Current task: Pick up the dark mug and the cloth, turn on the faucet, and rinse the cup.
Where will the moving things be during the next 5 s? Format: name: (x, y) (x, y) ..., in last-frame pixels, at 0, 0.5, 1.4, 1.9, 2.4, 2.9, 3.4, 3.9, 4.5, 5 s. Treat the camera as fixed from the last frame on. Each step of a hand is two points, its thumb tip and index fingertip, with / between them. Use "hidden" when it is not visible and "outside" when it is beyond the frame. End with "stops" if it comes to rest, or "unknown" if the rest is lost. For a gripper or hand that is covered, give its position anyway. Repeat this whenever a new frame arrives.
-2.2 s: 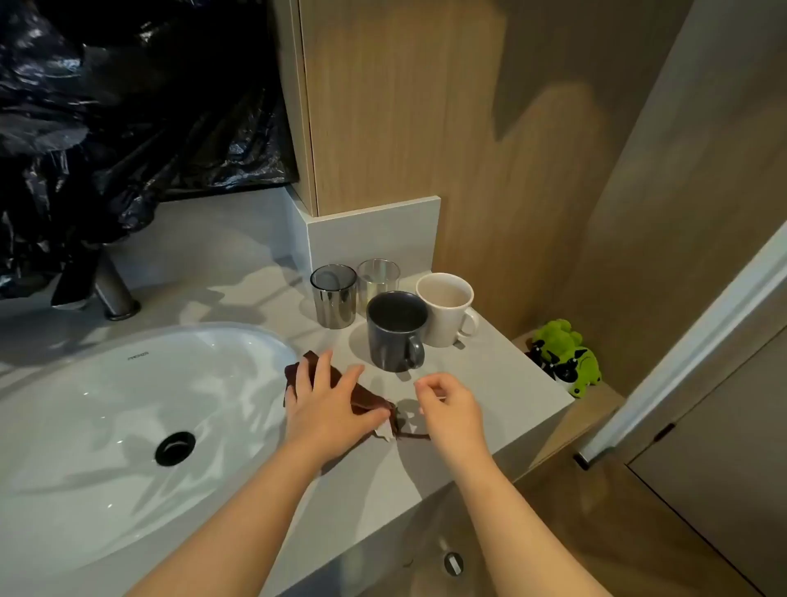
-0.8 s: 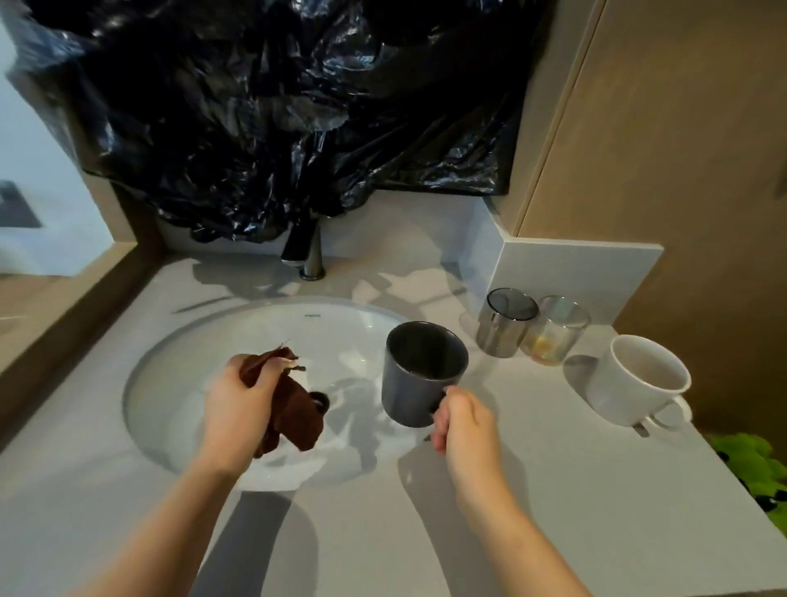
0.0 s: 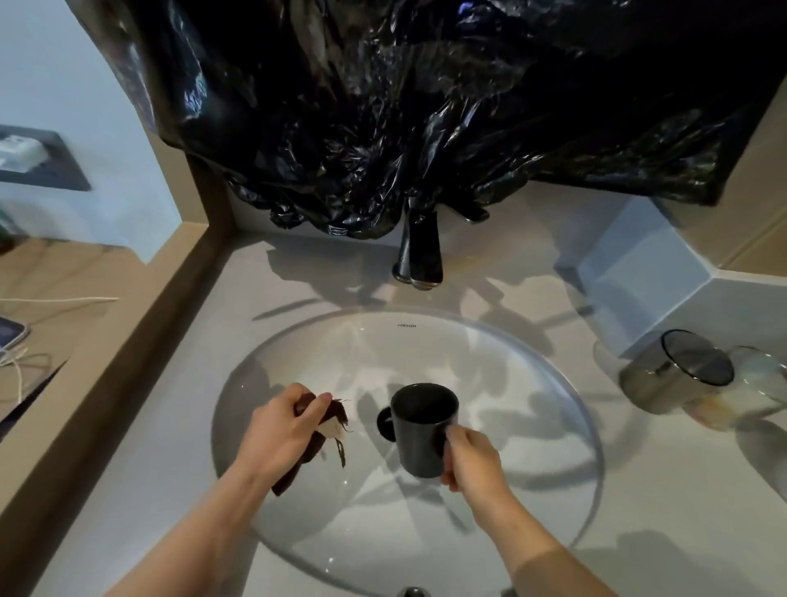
dark gray mug: (423, 428) (385, 418) stops
brown cloth: (315, 436) (311, 433) (356, 387) (493, 343) (492, 309) (483, 281) (473, 261) (471, 258) (469, 244) (469, 335)
dark metal faucet lever: (465, 207) (465, 207) (465, 207) (465, 207) (465, 207) (465, 207) (463, 205) (464, 201) (462, 188) hidden
left hand: (324, 388)/(319, 412) (323, 392)/(316, 411) (360, 334)/(349, 341) (406, 262)/(416, 269) (474, 227)/(447, 217) (462, 231)/(447, 212) (428, 242)/(418, 225) (412, 248)/(416, 230) (410, 249)/(415, 231) (374, 299)/(381, 289)
right hand: (450, 432)/(446, 451) (401, 433)/(406, 449) (414, 375)/(413, 350) (503, 320)/(492, 313) (503, 295)/(496, 284) (495, 224)/(487, 247) (470, 210)/(468, 228) (470, 208)/(471, 223) (469, 194)/(472, 208) (470, 279)/(462, 300)

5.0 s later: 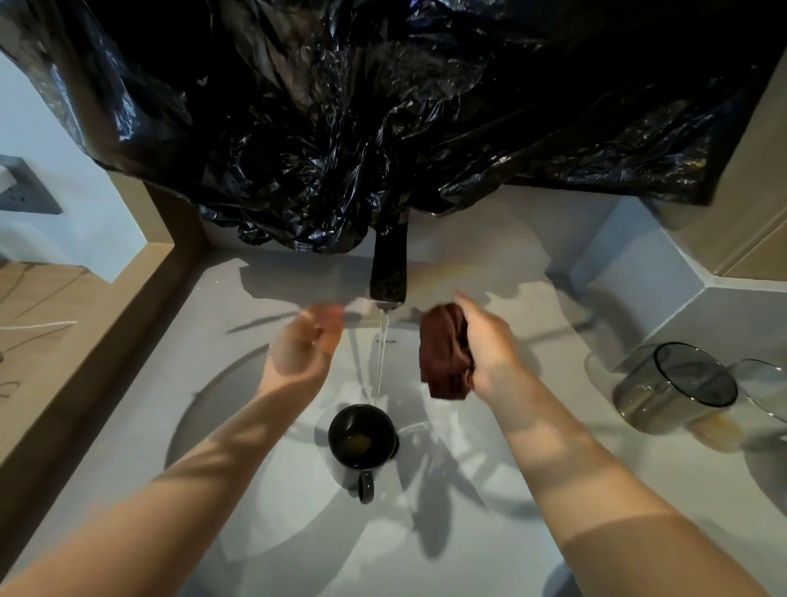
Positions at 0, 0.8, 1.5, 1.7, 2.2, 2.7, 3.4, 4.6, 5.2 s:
dark gray mug: (362, 444) (365, 416) (377, 400) (385, 402) (388, 389) (351, 410) (342, 401) (383, 397) (384, 397)
brown cloth: (445, 351) (439, 460) (429, 459) (423, 455) (421, 460) (443, 444) (447, 438) (432, 432) (433, 396)
left hand: (340, 317)/(347, 305) (384, 445)/(357, 388) (393, 432)/(371, 366) (393, 436)/(377, 366) (377, 409)/(366, 428) (357, 398)/(350, 421) (368, 395)/(352, 414) (357, 367)/(354, 385) (363, 359)/(357, 385)
right hand: (445, 291)/(437, 314) (443, 406)/(438, 430) (433, 399)/(427, 433) (404, 391)/(414, 422) (410, 404)/(418, 423) (463, 384)/(443, 419) (476, 387)/(456, 409) (442, 391)/(445, 392) (452, 372)/(451, 364)

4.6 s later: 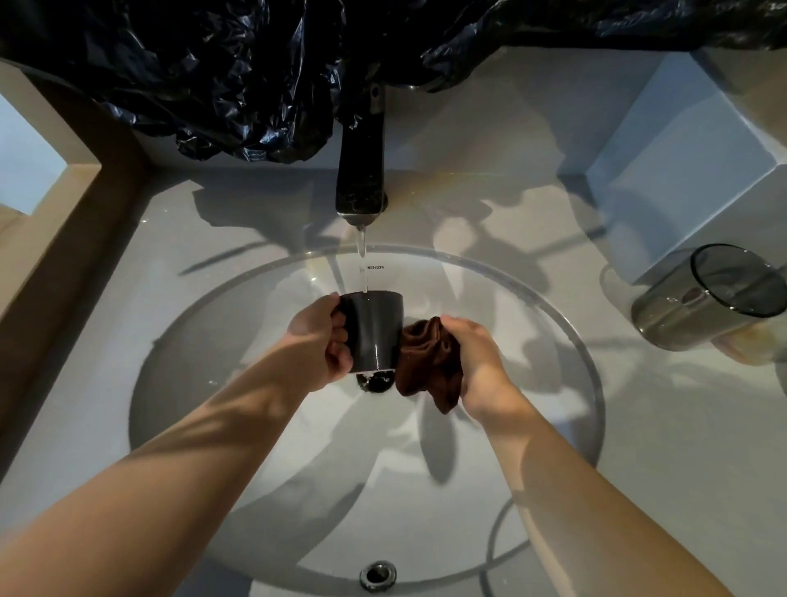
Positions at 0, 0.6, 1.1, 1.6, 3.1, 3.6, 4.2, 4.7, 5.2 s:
dark gray mug: (371, 330) (373, 330) (356, 334) (374, 340) (358, 318) (352, 318) (347, 322) (343, 306) (361, 321)
brown cloth: (429, 362) (428, 325) (353, 331) (391, 331) (386, 317) (371, 320) (374, 314) (362, 323) (398, 316)
left hand: (340, 299)/(335, 319) (346, 290)/(340, 319) (332, 294)/(326, 316) (362, 288)/(343, 327) (342, 268)/(361, 272) (337, 264)/(350, 267) (340, 263)/(355, 268) (322, 259)/(346, 278) (332, 261)/(353, 284)
right hand: (438, 319)/(442, 319) (448, 298)/(447, 288) (356, 297)/(338, 293) (387, 273)/(405, 311) (353, 302)/(351, 260) (353, 267)/(355, 236) (347, 300)/(337, 259) (344, 280)/(342, 241) (371, 261)/(367, 247)

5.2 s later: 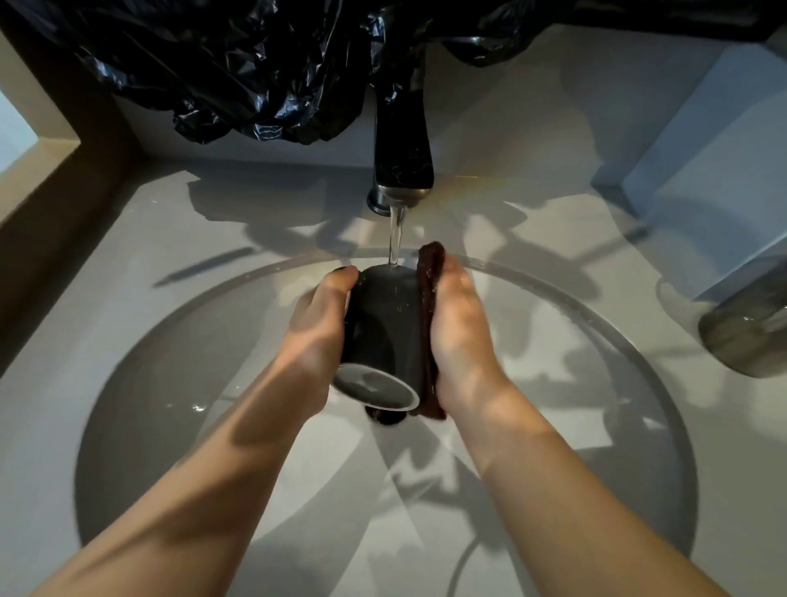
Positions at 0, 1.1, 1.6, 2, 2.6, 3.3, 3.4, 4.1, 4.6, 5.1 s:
dark gray mug: (382, 336) (384, 347) (371, 325) (371, 316) (380, 324) (370, 299) (364, 300) (370, 308) (381, 321) (396, 332)
brown cloth: (429, 330) (411, 337) (395, 336) (397, 349) (406, 330) (393, 349) (390, 343) (403, 329) (426, 318) (440, 327)
left hand: (351, 264)/(374, 291) (362, 272)/(385, 294) (345, 261)/(363, 269) (343, 265)/(364, 269) (344, 267)/(366, 268) (327, 259)/(336, 254) (333, 261)/(347, 259) (363, 244)/(385, 267) (363, 259)/(410, 284) (423, 312)/(407, 292)
right hand: (403, 260)/(392, 249) (413, 268)/(411, 243) (395, 299)/(400, 260) (400, 281)/(403, 257) (407, 263)/(402, 248) (395, 281)/(406, 247) (393, 279)/(425, 238) (417, 257)/(418, 227) (420, 239)/(408, 242) (447, 241)/(428, 281)

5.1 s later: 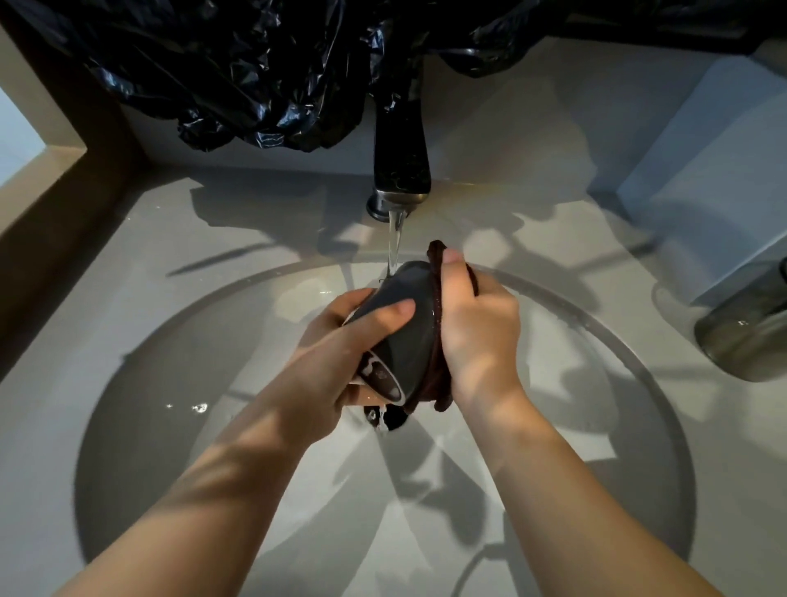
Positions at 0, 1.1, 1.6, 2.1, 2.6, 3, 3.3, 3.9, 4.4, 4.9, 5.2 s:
dark gray mug: (396, 335) (364, 302) (367, 294) (366, 304) (360, 294) (388, 309) (367, 314) (362, 320) (355, 301) (357, 309) (376, 377)
brown cloth: (439, 330) (372, 315) (384, 329) (392, 306) (391, 315) (433, 370) (420, 341) (418, 317) (421, 339) (416, 336) (414, 319)
left hand: (422, 315)/(407, 295) (343, 279)/(399, 280) (352, 274)/(399, 286) (369, 277)/(405, 288) (349, 269)/(395, 281) (380, 292)/(384, 277) (375, 294)/(379, 272) (354, 274)/(397, 284) (359, 277)/(371, 268) (355, 283)/(349, 262) (371, 337)/(388, 320)
right hand: (446, 246)/(427, 285) (340, 320)/(340, 269) (387, 264)/(400, 223) (370, 289)/(369, 235) (393, 262)/(389, 212) (437, 271)/(415, 281) (415, 283)/(407, 262) (411, 267)/(407, 253) (408, 276)/(413, 260) (408, 273)/(401, 268) (390, 276)/(388, 289)

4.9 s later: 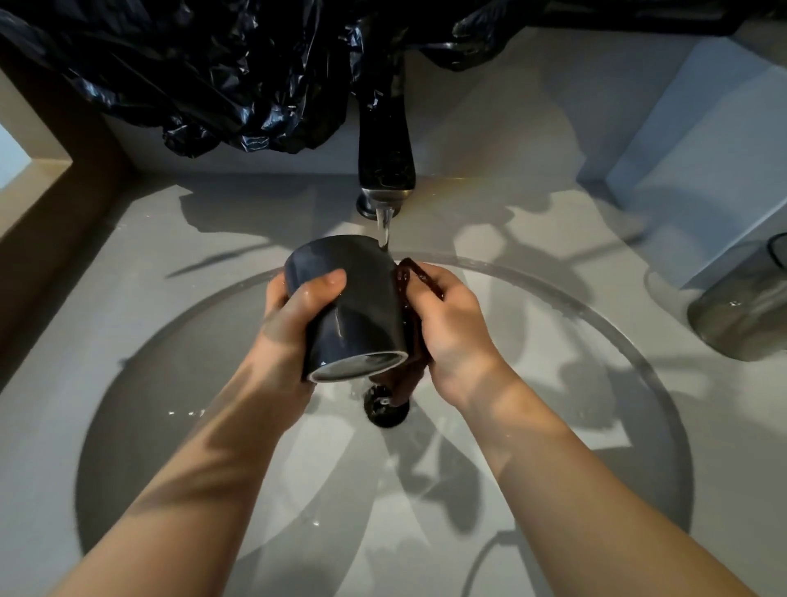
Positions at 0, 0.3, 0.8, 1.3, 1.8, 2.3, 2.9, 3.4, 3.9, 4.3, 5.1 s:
dark gray mug: (349, 308) (371, 375) (340, 322) (363, 316) (377, 315) (381, 324) (367, 342) (364, 306) (360, 355) (367, 321) (355, 330)
brown cloth: (411, 332) (407, 315) (370, 304) (402, 337) (423, 352) (426, 371) (417, 338) (428, 323) (420, 358) (410, 336) (389, 356)
left hand: (345, 282)/(340, 261) (362, 335)/(381, 318) (325, 276)/(343, 289) (345, 287)/(358, 276) (359, 295)/(360, 263) (370, 311)/(381, 281) (364, 312)/(360, 269) (392, 314)/(362, 259) (376, 366)/(376, 295) (376, 289)/(393, 303) (349, 284)/(373, 308)
right hand: (399, 270)/(392, 265) (381, 274)/(380, 287) (365, 309)/(349, 280) (400, 272)/(380, 265) (430, 269)/(387, 289) (425, 272)/(384, 284) (399, 270)/(402, 283) (448, 252)/(432, 268) (379, 340)/(380, 334) (390, 273)/(392, 293) (343, 295)/(324, 323)

